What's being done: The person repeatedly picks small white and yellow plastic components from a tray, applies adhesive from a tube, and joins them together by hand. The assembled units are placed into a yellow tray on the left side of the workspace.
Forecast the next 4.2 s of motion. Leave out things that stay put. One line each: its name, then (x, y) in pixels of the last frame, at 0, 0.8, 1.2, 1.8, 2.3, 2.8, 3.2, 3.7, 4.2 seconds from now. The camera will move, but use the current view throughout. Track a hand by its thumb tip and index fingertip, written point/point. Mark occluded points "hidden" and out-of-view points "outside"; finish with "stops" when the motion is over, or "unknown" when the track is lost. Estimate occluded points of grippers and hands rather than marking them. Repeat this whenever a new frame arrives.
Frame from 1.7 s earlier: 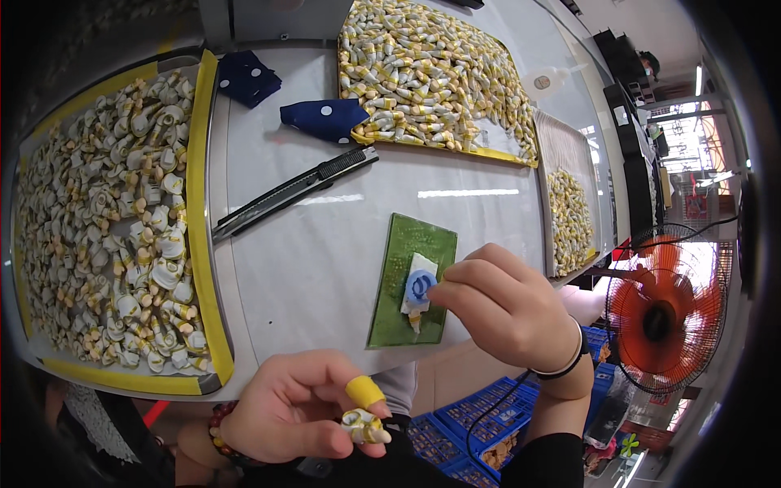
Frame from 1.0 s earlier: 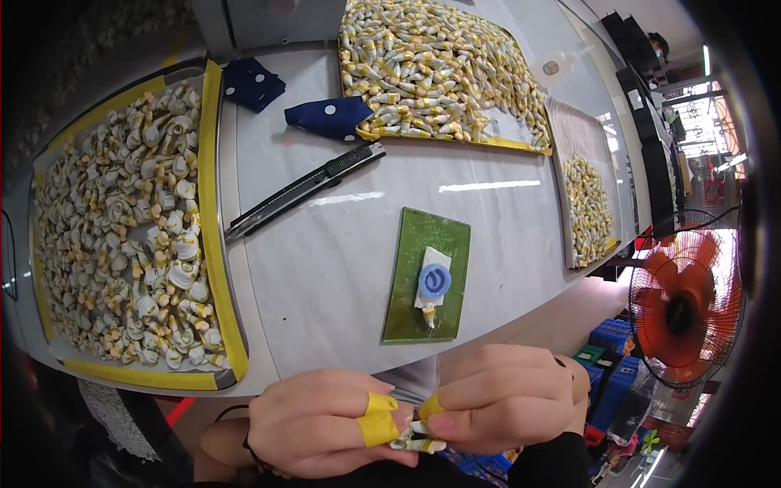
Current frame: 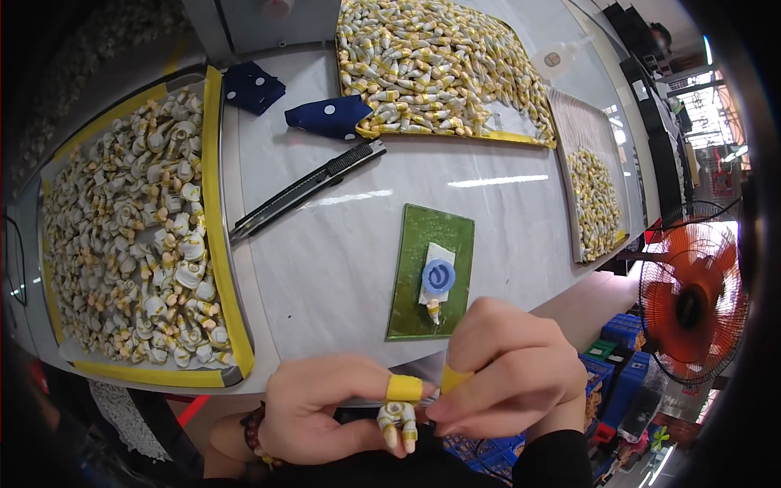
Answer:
white and yellow figurine body: (397, 416) (146, 326) hidden hidden hidden hidden hidden hidden hidden
white and yellow figurine body: hidden hidden hidden (65, 61) (106, 215) (322, 419) (332, 435) (348, 419) (399, 417)
white and yellow figurine arm: hidden hidden hidden hidden hidden (500, 109) (469, 279) (443, 285) (417, 413)
left hand: (412, 450)/(409, 396) (158, 363)/(141, 309) (140, 50)/(148, 16) unknown
right hand: (432, 424)/(439, 416) (454, 431)/(468, 404) (482, 404)/(499, 391) (565, 310)/(581, 300) (514, 108)/(515, 101) (528, 126)/(516, 114) (491, 290)/(482, 274) (472, 304)/(462, 290) (444, 405)/(437, 401)

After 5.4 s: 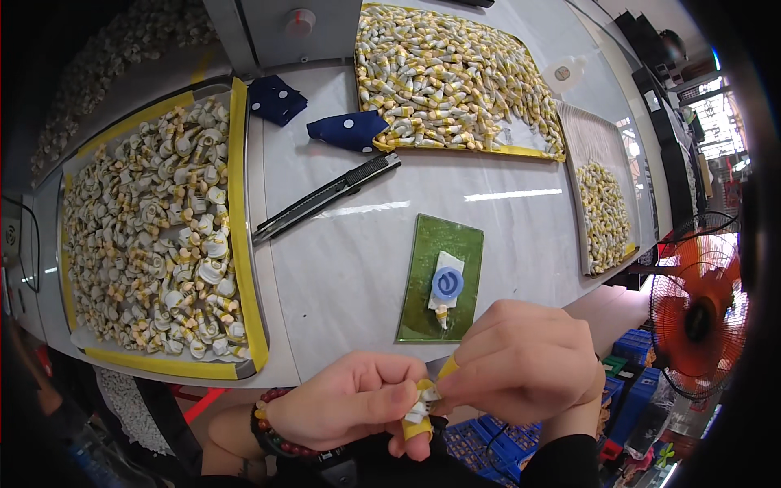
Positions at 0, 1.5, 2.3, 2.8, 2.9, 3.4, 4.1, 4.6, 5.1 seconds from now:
white and yellow figurine body: (417, 407) (423, 436) (423, 432) (422, 431) (422, 431) (428, 421) (433, 414) (391, 440) (384, 446)
white and yellow figurine arm: (431, 395) (438, 420) (437, 413) (436, 412) (436, 411) (445, 404) (455, 424) (409, 456) (396, 466)
left hand: (407, 385)/(425, 412) (378, 411)/(405, 442) (408, 392)/(418, 452) (408, 387)/(416, 458) (410, 386)/(417, 459) (405, 370)/(415, 455) (432, 451)/(423, 389) (402, 465)/(407, 415) outside/(405, 428)
right hand: (456, 387)/(449, 379) (439, 411)/(452, 405) (432, 411)/(452, 398) unknown

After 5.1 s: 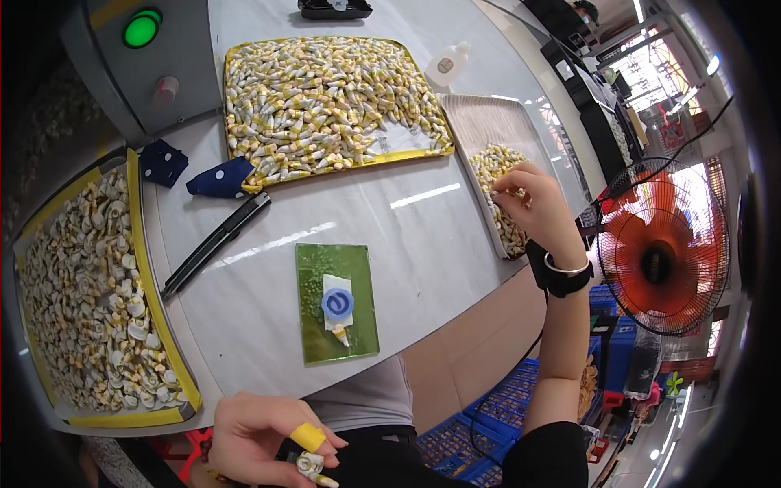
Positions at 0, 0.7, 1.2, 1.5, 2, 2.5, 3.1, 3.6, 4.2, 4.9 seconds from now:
white and yellow figurine body: (309, 464) (308, 463) (298, 459) (299, 451) (319, 451) (327, 449) (334, 453) (314, 441) (338, 448) (332, 447)
white and yellow figurine arm: (326, 481) (325, 482) (312, 478) (317, 470) (343, 464) (350, 459) (355, 465) (318, 461) (353, 469) (341, 464)
small white and yellow figurine arm: hidden hidden (347, 301) (344, 346) (342, 442) (335, 440) (344, 445) (301, 445) (341, 454) (329, 450)
left hand: outside/(327, 445) outside/(321, 446) outside/(309, 442) (312, 480)/(303, 427) (337, 468)/(317, 429) (345, 459)/(321, 434) (349, 458)/(327, 433) (314, 464)/(318, 424) (339, 468)/(343, 448) (329, 462)/(341, 433)
right hand: (502, 196)/(503, 187) (433, 309)/(417, 311) (385, 311)/(370, 301) (370, 324)/(362, 312) (349, 434)/(353, 432) (344, 439)/(352, 436) (353, 446)/(355, 441) (342, 451)/(343, 439) (349, 459)/(341, 447) (351, 461)/(344, 443)

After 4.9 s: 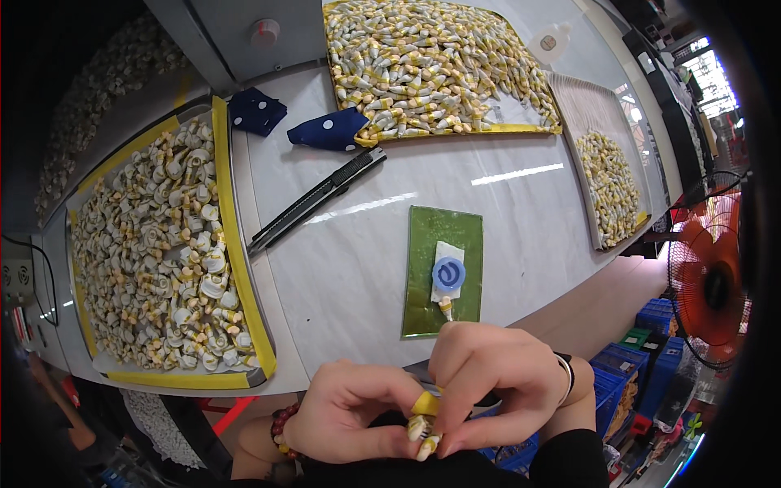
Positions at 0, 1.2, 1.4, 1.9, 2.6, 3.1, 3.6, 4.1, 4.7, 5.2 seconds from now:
white and yellow figurine body: hidden hidden hidden outside (350, 480) (354, 417) (370, 392) (409, 410) (428, 410) (431, 404)
white and yellow figurine arm: hidden hidden hidden hidden (499, 93) (460, 281) (450, 276) (418, 398) (439, 407) (455, 412)
left hand: (412, 445)/(433, 414) (140, 94)/(141, 76) (153, 89)/(153, 71) outside/(152, 455) outside/(375, 468) (332, 456)/(370, 392) (325, 404)/(393, 375) (375, 397)/(421, 399) (408, 395)/(439, 402) (433, 428)/(427, 383)
right hand: (439, 446)/(441, 427) (503, 388)/(515, 375) (535, 349)/(547, 341) (512, 105)/(515, 90) (515, 101)/(509, 93) (487, 279)/(485, 270) (487, 296)/(470, 281) (452, 387)/(432, 389) (451, 389)/(432, 395) (456, 398)/(462, 400)

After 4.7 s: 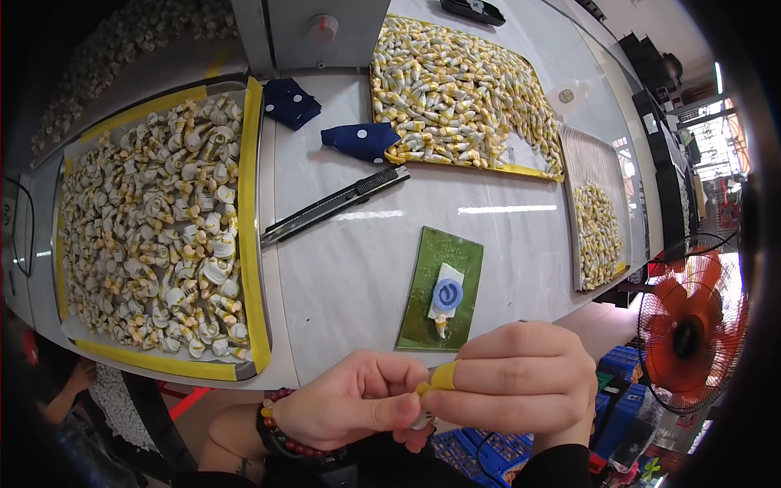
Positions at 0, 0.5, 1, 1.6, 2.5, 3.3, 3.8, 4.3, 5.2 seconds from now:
white and yellow figurine body: (422, 416) (423, 411) (394, 420) (388, 412) (390, 409) (383, 401) (385, 399) (429, 407) (437, 390)
white and yellow figurine arm: (436, 413) (447, 419) (416, 432) (407, 426) (412, 422) (406, 414) (407, 411) (452, 414) (457, 391)
small white and yellow figurine arm: hidden hidden hidden hidden (512, 317) (455, 296) (454, 296) (462, 287) (476, 271)
left hand: (407, 400)/(430, 410) (423, 434)/(422, 391) (413, 443)/(405, 396) (407, 446)/(382, 384) (402, 439)/(391, 384) (397, 433)/(382, 382) (401, 431)/(386, 379) (431, 427)/(427, 392) (440, 407)/(423, 385)
right hand: (445, 397)/(433, 400) (451, 406)/(459, 406) (571, 367)/(587, 366) (587, 225)/(588, 217) (515, 323)/(527, 307) (486, 296)/(475, 285) (484, 297)/(473, 279) (491, 294)/(486, 273) (508, 279)/(501, 259)

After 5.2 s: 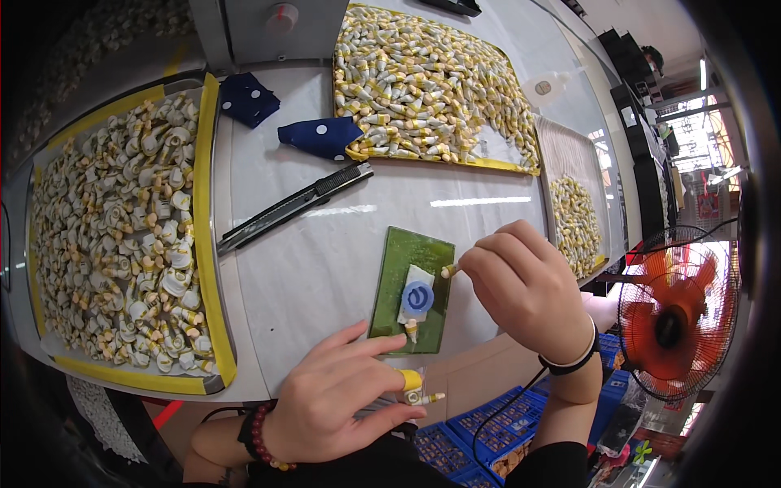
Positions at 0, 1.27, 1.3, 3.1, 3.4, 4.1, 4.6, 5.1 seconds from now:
small white and yellow figurine arm: (449, 271) (354, 136) (346, 134) (377, 388) (403, 384) (467, 371) (415, 404) hidden
navy polka-dot cloth: (320, 137) (320, 137) (320, 137) (372, 381) (366, 390) (354, 396) (385, 399) (367, 403)
left hand: (418, 413)/(399, 391) (415, 415)/(400, 390) (416, 416)/(401, 389) (373, 400)/(391, 374) (375, 409)/(392, 388) (358, 398)/(374, 395) (391, 410)/(403, 385) (373, 407)/(385, 428)
right hand: (484, 279)/(476, 258) (408, 158)/(409, 152) (390, 153)/(392, 149) (428, 377)/(412, 375) (414, 395)/(397, 386) (463, 361)/(465, 354) (423, 400)/(427, 394) (433, 434)/(416, 372)

